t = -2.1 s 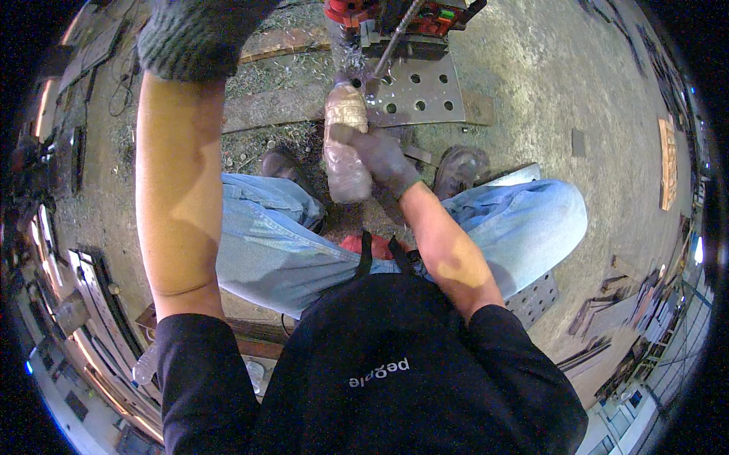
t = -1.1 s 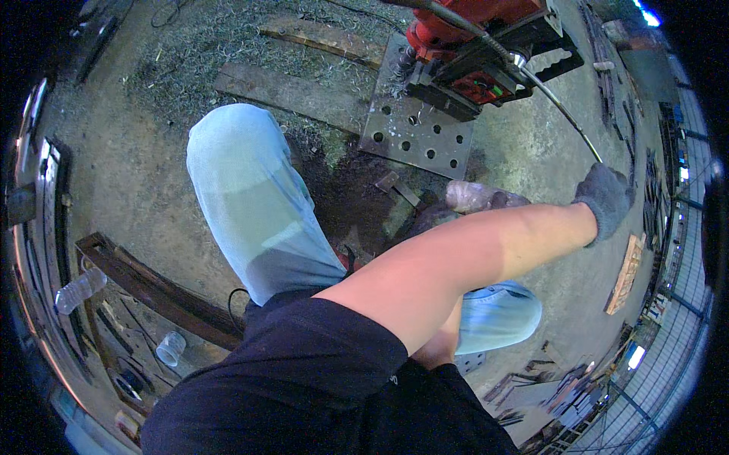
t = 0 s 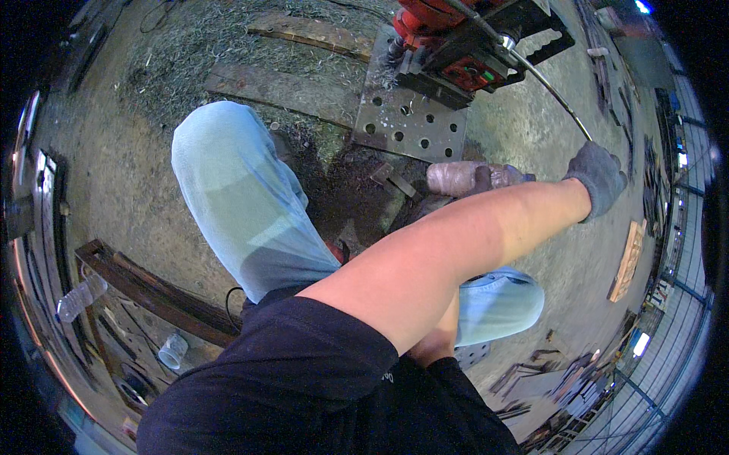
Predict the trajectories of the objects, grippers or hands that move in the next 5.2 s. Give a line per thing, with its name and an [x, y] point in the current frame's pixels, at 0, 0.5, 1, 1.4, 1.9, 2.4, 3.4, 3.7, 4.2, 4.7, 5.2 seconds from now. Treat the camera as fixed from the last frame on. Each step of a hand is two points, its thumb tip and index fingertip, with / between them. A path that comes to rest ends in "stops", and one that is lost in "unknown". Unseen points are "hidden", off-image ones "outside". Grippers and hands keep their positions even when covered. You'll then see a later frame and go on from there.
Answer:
plastic bottle of cloudy coolant: hidden hidden [423, 158] [373, 161] [368, 158] [368, 154] [369, 152] [363, 157] [364, 162] [363, 157] [357, 159]
three-spoke metal drill feed handle: [506, 43] [490, 36] [517, 57] [506, 42] [518, 44] [526, 46] [547, 55] [551, 67] [531, 71] stops
left hand: [606, 185]/[609, 181] [622, 165]/[622, 156] unknown

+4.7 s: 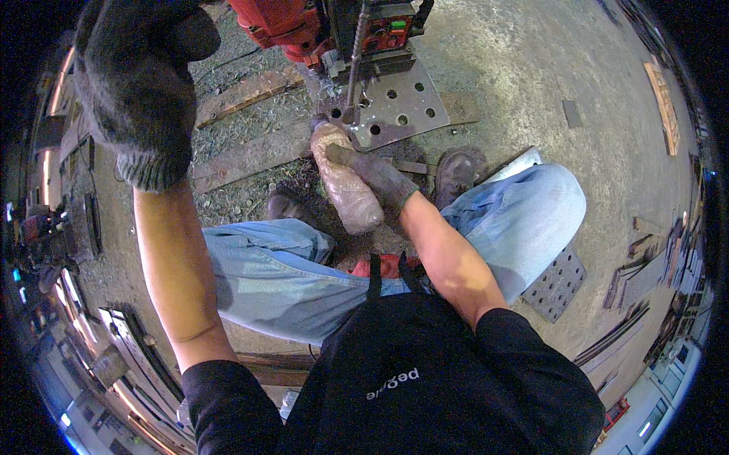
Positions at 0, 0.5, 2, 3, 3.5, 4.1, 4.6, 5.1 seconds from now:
plastic bottle of cloudy coolant: [345, 176] [337, 184] [353, 174] [367, 179] [346, 174] [350, 182] [363, 181] [356, 183]
three-spoke metal drill feed handle: [366, 9] [366, 6] [290, 31] [287, 42] [287, 38] stops
left hand: [189, 13]/outside [192, 10]/outside outside outside unknown
right hand: [328, 152]/[327, 152] [321, 168]/[321, 156] [347, 147]/[341, 145] [359, 137]/[341, 145] [337, 158]/[342, 138] [339, 153]/[335, 148] [351, 140]/[341, 144] [348, 142]/[340, 144]

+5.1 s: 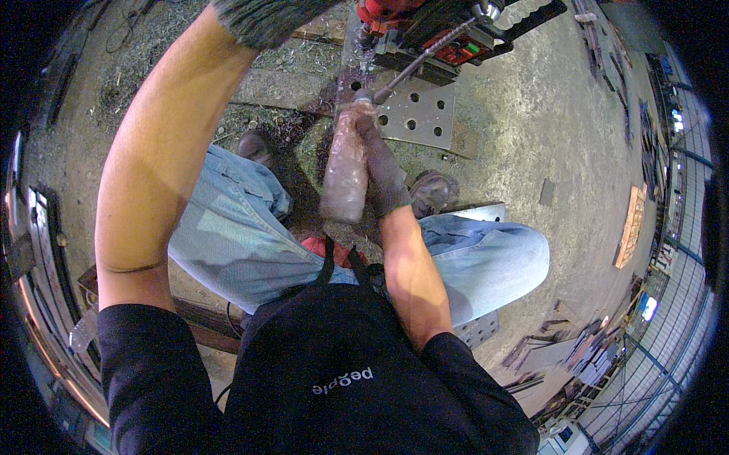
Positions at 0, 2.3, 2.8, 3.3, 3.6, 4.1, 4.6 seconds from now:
plastic bottle of cloudy coolant: [347, 159] [354, 145] [350, 154] [350, 161] [343, 146] [348, 157] [341, 162]
three-spoke metal drill feed handle: [485, 13] hidden [494, 23] [524, 50] [500, 43] [513, 46] [496, 38]
right hand: [363, 118]/[350, 116] [360, 127]/[369, 114] [356, 122]/[354, 116] [362, 119]/[343, 120] [353, 122]/[350, 114] [348, 125]/[354, 112] [354, 120]/[332, 125]

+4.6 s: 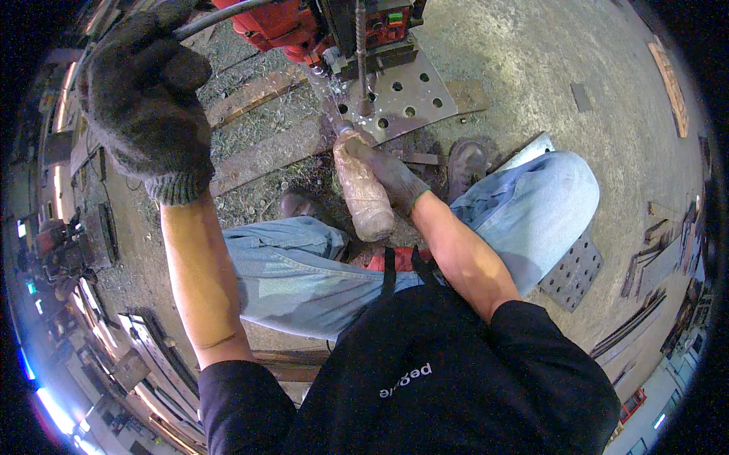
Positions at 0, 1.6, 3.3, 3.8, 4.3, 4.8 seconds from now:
plastic bottle of cloudy coolant: [362, 183] [359, 176] [373, 178] [378, 177] [355, 168] [366, 176]
three-spoke metal drill feed handle: [360, 11] [347, 26] hidden hidden [273, 45] [345, 26]
left hand: [173, 41]/[160, 17] [125, 45]/[156, 25] unknown
right hand: [350, 144]/[339, 156] [346, 153]/[347, 140] [359, 131]/[351, 143] [363, 134]/[356, 141] [353, 142]/[346, 132] [352, 134]/[344, 144]

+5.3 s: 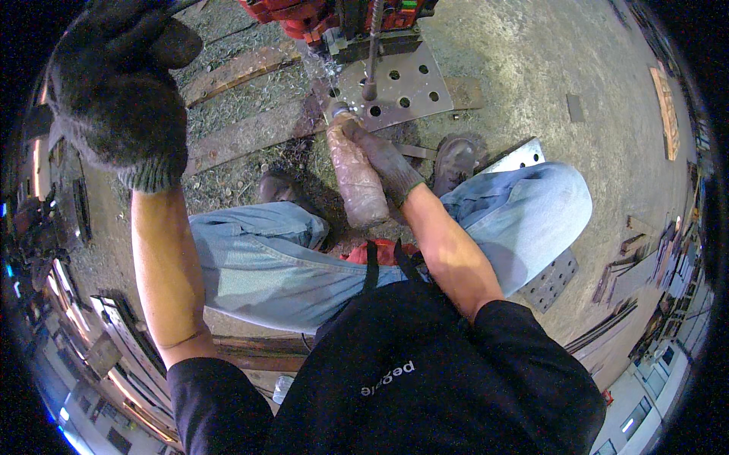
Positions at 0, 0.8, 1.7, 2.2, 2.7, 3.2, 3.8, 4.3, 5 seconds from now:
left hand: [150, 31]/[161, 1] [155, 32]/outside [163, 36]/outside [150, 35]/[158, 3] [160, 17]/outside [150, 30]/outside [150, 31]/[160, 4] [133, 32]/[154, 8] [118, 26]/[159, 3]
right hand: [348, 122]/[336, 135] [338, 137]/[340, 127] [347, 126]/[340, 142] [331, 141]/[338, 126] [334, 147]/[339, 130] [342, 128]/[341, 128] [347, 127]/[344, 136] [327, 159]/[338, 134] [336, 151]/[346, 132]

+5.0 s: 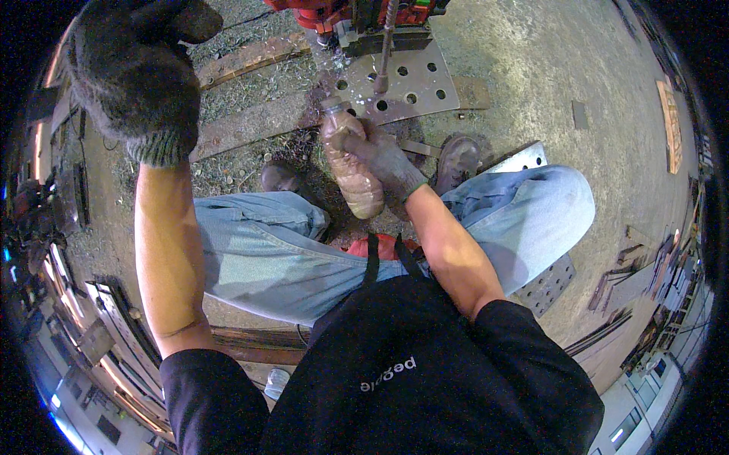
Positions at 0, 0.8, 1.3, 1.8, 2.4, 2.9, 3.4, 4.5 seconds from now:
plastic bottle of cloudy coolant: [351, 159] [371, 161] [363, 166] [368, 147] [683, 247] [548, 138] [526, 152] [505, 131]
three-spoke metal drill feed handle: [392, 9] [317, 4] outside outside outside outside outside outside
right hand: [340, 141]/[351, 124] [361, 119]/[355, 128] [363, 113]/[348, 124] [378, 111]/[373, 107] [673, 148]/[666, 129] [546, 163]/[549, 169] [529, 172]/[529, 179] [576, 86]/[577, 85]

